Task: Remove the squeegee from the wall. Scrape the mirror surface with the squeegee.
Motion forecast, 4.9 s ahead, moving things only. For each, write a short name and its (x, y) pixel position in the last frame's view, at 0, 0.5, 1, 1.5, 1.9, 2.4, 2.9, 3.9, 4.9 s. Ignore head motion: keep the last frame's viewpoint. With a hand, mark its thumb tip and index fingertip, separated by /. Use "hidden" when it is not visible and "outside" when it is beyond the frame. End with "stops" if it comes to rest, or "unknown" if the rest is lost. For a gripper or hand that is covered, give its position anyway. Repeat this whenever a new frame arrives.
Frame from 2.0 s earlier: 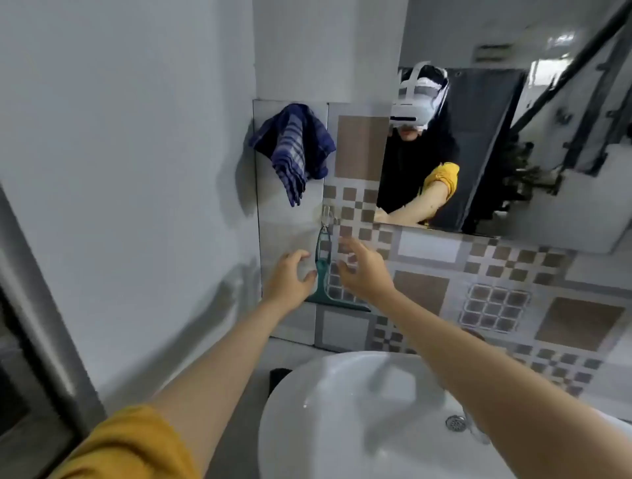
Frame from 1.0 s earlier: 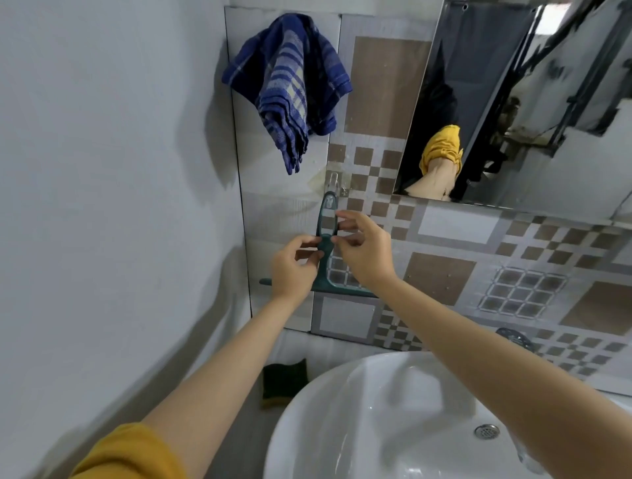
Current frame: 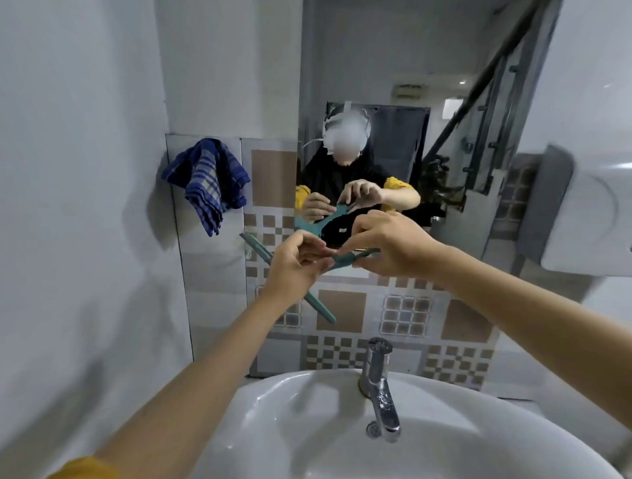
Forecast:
teal squeegee: (311, 269) (357, 247) (395, 90) outside outside outside outside outside outside
left hand: (333, 263)/(324, 250) (358, 248)/(363, 241) (354, 133)/(342, 98) (316, 149)/(307, 86) (315, 150)/(306, 85) (311, 152)/(306, 86) (310, 159)/(304, 91) (303, 172)/(296, 103) (306, 166)/(304, 103)
right hand: (355, 265)/(341, 252) (403, 244)/(396, 226) (426, 109)/(427, 86) outside outside outside outside outside (515, 6)/(527, 3)

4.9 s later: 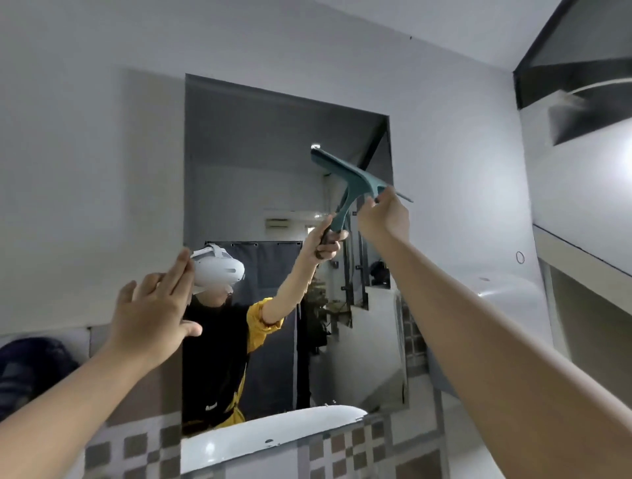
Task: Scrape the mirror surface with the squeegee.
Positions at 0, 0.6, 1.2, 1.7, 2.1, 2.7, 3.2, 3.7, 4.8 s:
teal squeegee: (368, 187) (291, 214) (246, 229) (276, 237) (354, 251) (376, 267) (354, 280) (254, 295) (306, 302)
left hand: (195, 346)/(188, 271) (202, 333)/(190, 256) (181, 356)/(179, 278) (180, 349)/(176, 291) unknown
right hand: (372, 195)/(377, 192) (286, 231)/(286, 235) (239, 266)/(246, 263) (293, 273)/(299, 266) (376, 285)/(376, 270) (387, 302)/(389, 292) (347, 299)/(351, 300) (237, 323)/(244, 322) (327, 350)/(330, 331)

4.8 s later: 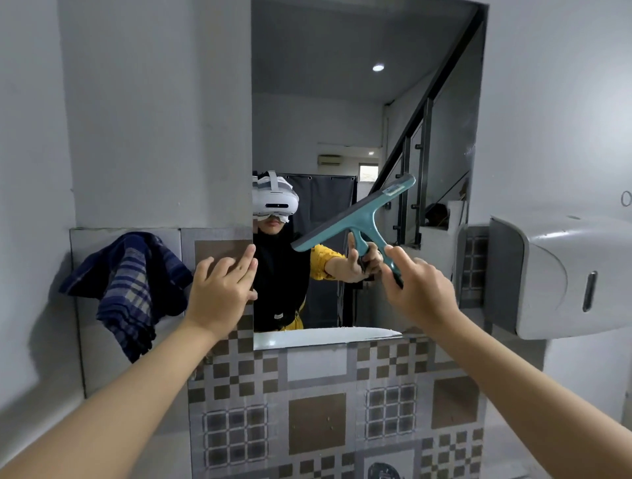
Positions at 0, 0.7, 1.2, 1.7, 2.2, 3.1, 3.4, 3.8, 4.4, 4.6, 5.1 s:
teal squeegee: (367, 224) (437, 261) (426, 279) (360, 282) (316, 281) (338, 299) (364, 306) (412, 313) (425, 337) (421, 346) (379, 339)
left hand: (247, 294)/(248, 265) (249, 284)/(248, 262) (246, 293)/(248, 265) (248, 329)/(248, 282) (253, 321)/(248, 283) (253, 325)/(245, 290) (255, 334)/(249, 292) stops
right hand: (384, 271)/(389, 253) (451, 306)/(455, 291) (419, 306)/(424, 305) (346, 302)/(351, 303) (298, 309)/(307, 307) (342, 348)/(349, 333) (378, 356)/(382, 337) (433, 362)/(436, 344) (428, 377)/(433, 374) (422, 375)/(427, 376) (380, 375)/(379, 378)

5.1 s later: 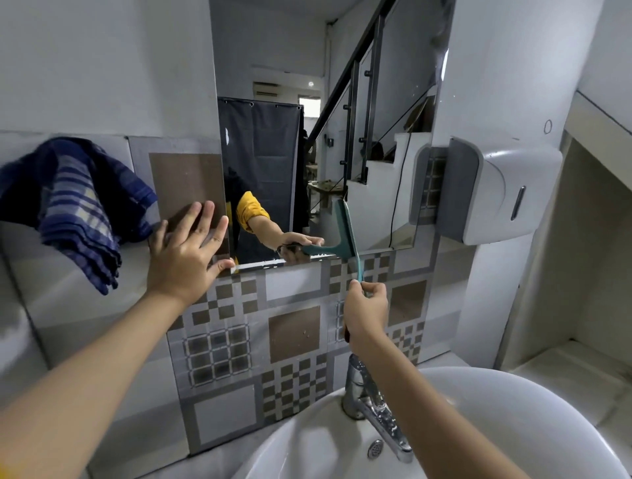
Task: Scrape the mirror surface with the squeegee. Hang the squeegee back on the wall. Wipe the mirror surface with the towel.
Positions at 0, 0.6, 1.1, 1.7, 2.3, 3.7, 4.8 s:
teal squeegee: (355, 252) (300, 275) (287, 285) (289, 297) (290, 323) (181, 397) (182, 378)
blue plaid towel: (71, 205) (71, 205) (71, 205) (71, 205) (71, 205) (71, 205) (85, 210)
left hand: (228, 260)/(221, 217) (221, 258)/(220, 218) (199, 257)/(209, 216) (237, 257)/(232, 225) (311, 325)/(323, 315) (187, 399)/(170, 360) (21, 184)/(40, 151)
right hand: (357, 283)/(356, 285) (290, 302)/(291, 302) (272, 324)/(277, 320) (296, 343)/(302, 330) (352, 339)/(337, 319) (176, 351)/(174, 297) (95, 167)/(86, 139)

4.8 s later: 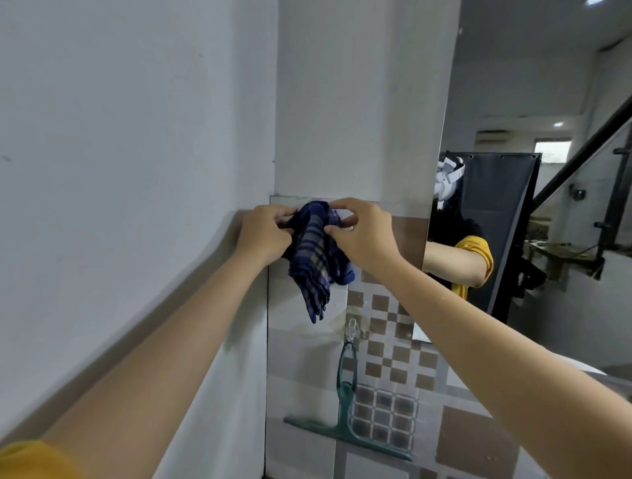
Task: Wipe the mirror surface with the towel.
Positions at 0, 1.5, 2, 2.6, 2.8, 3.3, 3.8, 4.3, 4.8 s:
blue plaid towel: (315, 252) (541, 324) (569, 322) (604, 280) (600, 247) outside outside outside outside
left hand: (288, 231)/(302, 209) (546, 242)/(568, 205) (625, 221)/outside (626, 171)/outside (614, 137)/outside (526, 113)/(490, 47) (478, 162)/(461, 57) (471, 178)/(456, 72) (475, 167)/(454, 74)
right hand: (329, 224)/(329, 203) (582, 237)/(621, 197) outside outside outside outside outside outside outside

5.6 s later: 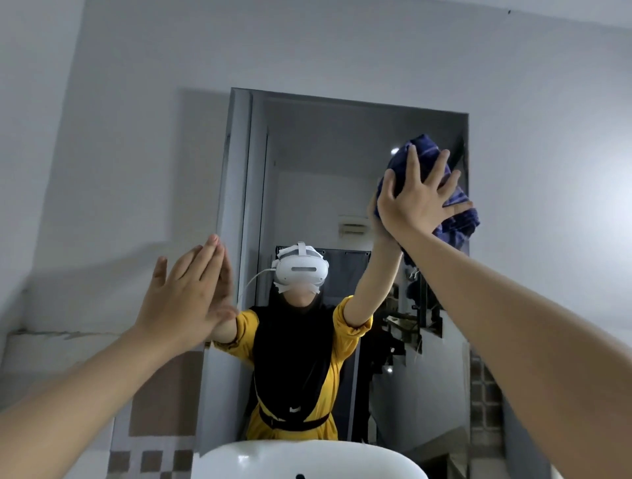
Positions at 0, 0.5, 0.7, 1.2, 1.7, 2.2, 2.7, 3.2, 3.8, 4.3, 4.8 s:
blue plaid towel: (427, 195) (292, 199) (261, 209) (405, 221) (443, 270) (321, 283) (287, 320) (433, 346) (317, 376) (272, 401) (423, 407)
left hand: (246, 302)/(218, 249) (208, 411)/(209, 299) (209, 411)/(207, 300) (209, 392)/(212, 301) (217, 421)/(211, 337) (214, 444)/(213, 354) (201, 458)/(200, 376) (203, 451)/(202, 368) outside/(195, 412) outside/(192, 425) outside/(198, 427)
right hand: (388, 174)/(409, 150) (241, 191)/(249, 157) (210, 214)/(208, 179) (359, 221)/(363, 188) (403, 253)/(422, 225) (273, 277)/(285, 243) (241, 343)/(233, 305) (390, 341)/(406, 303) (267, 366)/(286, 328) (224, 427)/(214, 389) (382, 410)/(388, 370)

